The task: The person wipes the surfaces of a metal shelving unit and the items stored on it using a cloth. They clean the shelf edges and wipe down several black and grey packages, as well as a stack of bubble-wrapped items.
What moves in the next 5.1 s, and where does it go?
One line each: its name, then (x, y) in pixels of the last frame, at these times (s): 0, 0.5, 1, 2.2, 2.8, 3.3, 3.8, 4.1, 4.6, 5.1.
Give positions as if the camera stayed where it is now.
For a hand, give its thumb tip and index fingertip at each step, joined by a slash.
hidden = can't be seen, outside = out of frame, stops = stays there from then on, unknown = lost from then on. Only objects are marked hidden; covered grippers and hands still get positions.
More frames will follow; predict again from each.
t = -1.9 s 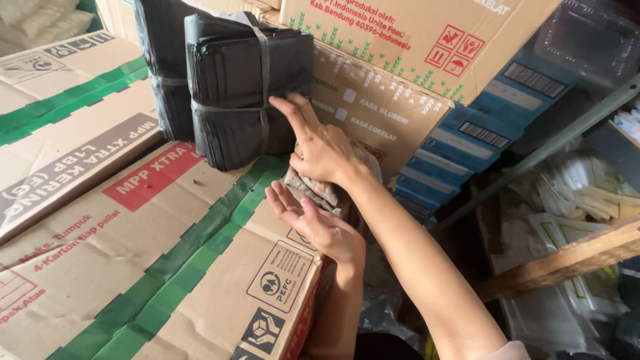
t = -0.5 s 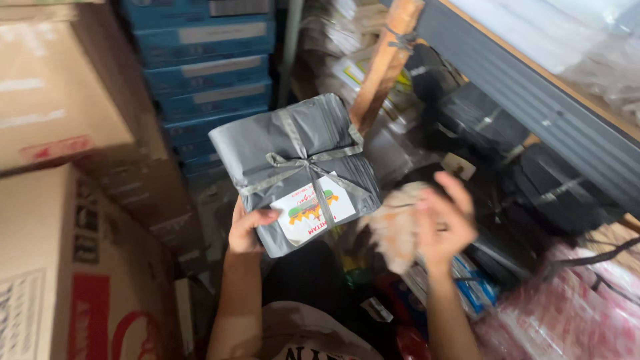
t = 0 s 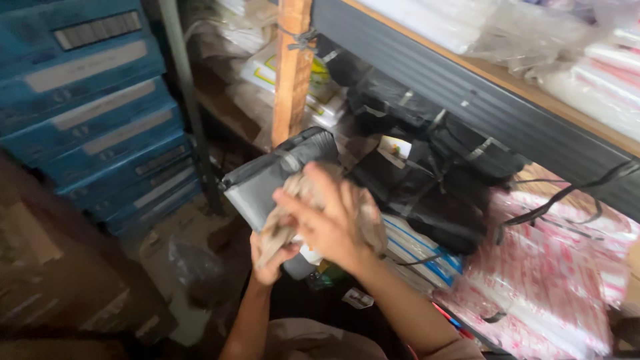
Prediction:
beige checked cloth: (320, 210) (321, 226) (312, 211) (356, 242) (350, 231) (288, 243) (308, 178) (374, 271) (397, 312) (410, 303)
tied dark grey bag bundle: (280, 185) (313, 182) (277, 191) (307, 237) (284, 236) (293, 209) (295, 250) (289, 246) (401, 197) (426, 201)
left hand: (295, 247)/(297, 219) (300, 238)/(286, 214) (276, 235)/(273, 214) (292, 231)/(294, 197) (273, 230)/(291, 210) (268, 234)/(293, 215) (264, 231)/(294, 214) (265, 219)/(298, 205) (355, 151)/(389, 163) (389, 202)/(373, 188)
right hand: (282, 213)/(272, 187) (273, 239)/(257, 226) (307, 222)/(301, 207) (324, 283)/(337, 243) (330, 195)/(326, 183) (239, 266)/(236, 258) (303, 187)/(304, 182) (372, 250)/(373, 248) (441, 268)/(415, 248) (433, 262)/(431, 232)

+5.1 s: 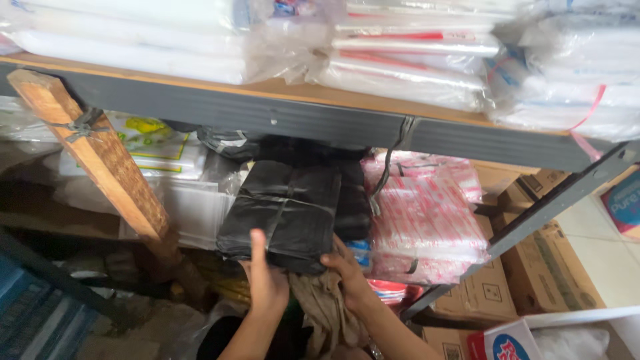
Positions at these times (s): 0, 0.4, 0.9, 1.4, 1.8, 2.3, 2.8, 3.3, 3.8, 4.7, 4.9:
beige checked cloth: (325, 305) (345, 293) (378, 265) (370, 264) (359, 270) (296, 285) outside outside hidden hidden hidden
tied dark grey bag bundle: (283, 215) (299, 213) (331, 160) (284, 143) (257, 134) (129, 200) stops
left hand: (255, 232)/(243, 220) (282, 228)/(269, 219) (319, 152)/(301, 153) (251, 82)/(245, 81) (266, 104)/(255, 98) (257, 211)/(225, 184) outside unknown
right hand: (324, 258)/(317, 228) (350, 274)/(359, 244) (390, 246)/(405, 217) (381, 246)/(394, 219) (365, 248)/(379, 220) (300, 255)/(309, 213) (106, 358)/(101, 340) unknown

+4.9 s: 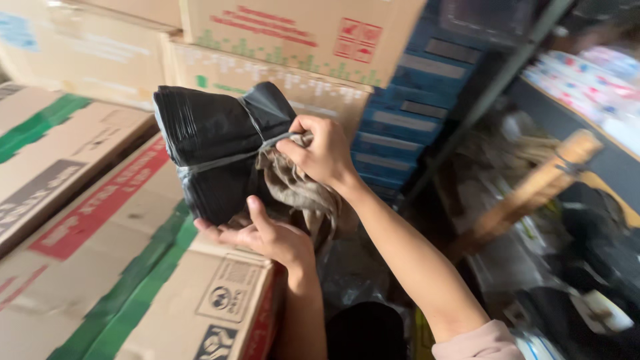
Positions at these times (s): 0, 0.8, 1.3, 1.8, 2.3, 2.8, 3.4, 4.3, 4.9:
beige checked cloth: (298, 190) (472, 300) (588, 345) (539, 243) (530, 269) (512, 285) outside (436, 340) (553, 273)
tied dark grey bag bundle: (225, 150) (442, 245) (458, 269) (459, 285) (457, 289) (453, 267) (421, 279) (469, 288) (466, 259)
left hand: (248, 196)/(194, 215) (438, 249)/(452, 255) (439, 256)/(441, 247) (456, 276)/(455, 260) (455, 276)/(456, 264) (424, 252)/(447, 256) (376, 264)/(377, 256) (476, 283)/(470, 262) (467, 248)/(495, 235)
right hand: (279, 142)/(291, 143) (494, 279)/(495, 284) outside (521, 263)/(530, 254) (518, 275)/(523, 267) (498, 300)/(509, 295) outside/(462, 346) (419, 343)/(427, 337) (522, 276)/(560, 268)

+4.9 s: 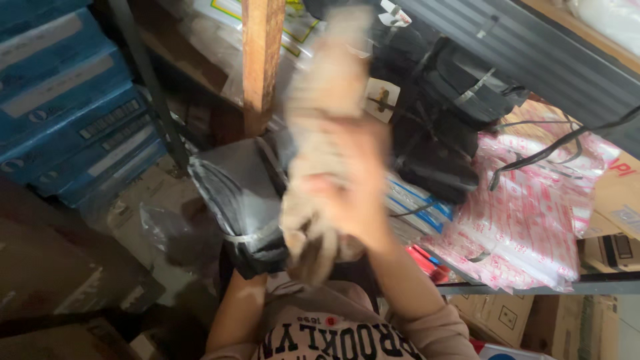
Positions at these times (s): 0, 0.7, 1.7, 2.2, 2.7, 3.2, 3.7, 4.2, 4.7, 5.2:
beige checked cloth: (325, 150) (302, 271) (427, 261) (453, 266) (479, 198) (452, 196) (465, 184) (482, 213) (489, 208) (484, 207)
tied dark grey bag bundle: (245, 200) (253, 202) (403, 162) (467, 156) (464, 122) (463, 110) (463, 99) (491, 117) hidden hidden
left hand: (231, 203)/(244, 149) (223, 208)/(240, 164) (316, 124)/(352, 121) (439, 112)/(449, 92) (474, 35)/(491, 34) (452, 34)/(443, 40) (483, 65)/(459, 57) (503, 110)/(491, 88) (498, 129)/(495, 123) (503, 139)/(502, 131)
right hand: (304, 187)/(326, 132) (323, 289)/(333, 275) (456, 211)/(439, 198) (496, 218)/(492, 190) (573, 81)/(558, 75) (509, 100)/(514, 101) (502, 103)/(511, 101) (466, 139)/(493, 123) (476, 141)/(492, 126) (469, 145)/(491, 132)

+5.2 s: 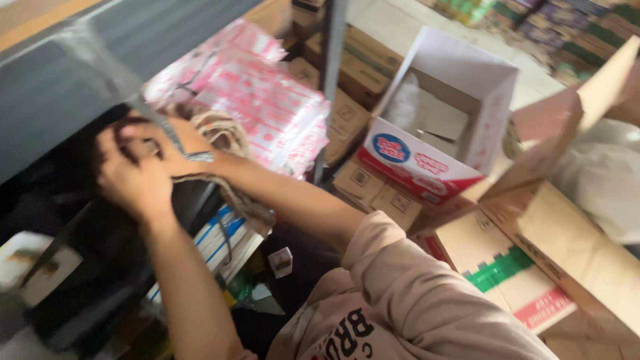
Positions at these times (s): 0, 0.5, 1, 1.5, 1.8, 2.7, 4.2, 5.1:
beige checked cloth: (228, 160) (225, 155) (235, 192) (255, 161) (267, 142) (271, 144) (160, 246) (212, 281)
left hand: (132, 133)/(122, 126) (137, 130)/(117, 122) (59, 141)/(70, 133) (193, 171)/(154, 128) (191, 173)/(149, 128) (193, 166)/(167, 126) (109, 275)/(78, 265) (118, 343)/(96, 295)
right hand: (138, 156)/(125, 128) (134, 156)/(129, 124) (155, 189)/(138, 149) (209, 167)/(198, 142) (227, 126)/(219, 93) (222, 118)/(220, 94) (184, 267)/(146, 249) (190, 321)/(140, 339)

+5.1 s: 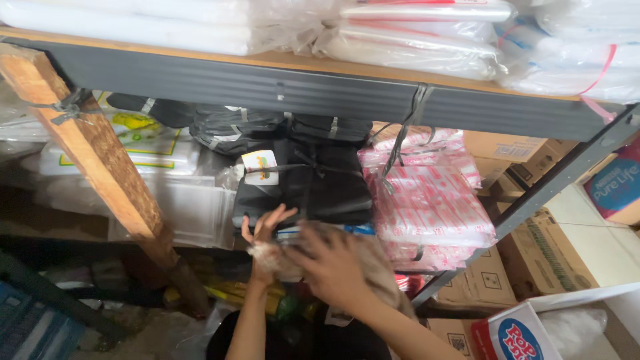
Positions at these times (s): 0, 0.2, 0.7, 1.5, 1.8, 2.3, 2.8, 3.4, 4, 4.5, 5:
beige checked cloth: (345, 260) (345, 256) (363, 246) (364, 283) (347, 290) (352, 275) (386, 282) (433, 270) (429, 273) (402, 228) (464, 262)
left hand: (280, 239)/(286, 207) (262, 239)/(283, 207) (259, 233)/(287, 209) (304, 253)/(298, 230) (303, 261)/(296, 235) (292, 253)/(293, 238) (351, 258)/(368, 238) (392, 248)/(397, 225) (387, 243)/(394, 224) (384, 244)/(381, 239) (398, 242)/(395, 226)
right hand: (309, 271)/(289, 248) (309, 269)/(292, 249) (365, 263)/(358, 236) (344, 285)/(339, 278) (332, 302)/(329, 290) (332, 279)/(329, 274) (374, 288)/(386, 283) (430, 269)/(440, 264) (429, 283)/(435, 267) (403, 240)/(407, 219) (474, 250)/(488, 234)

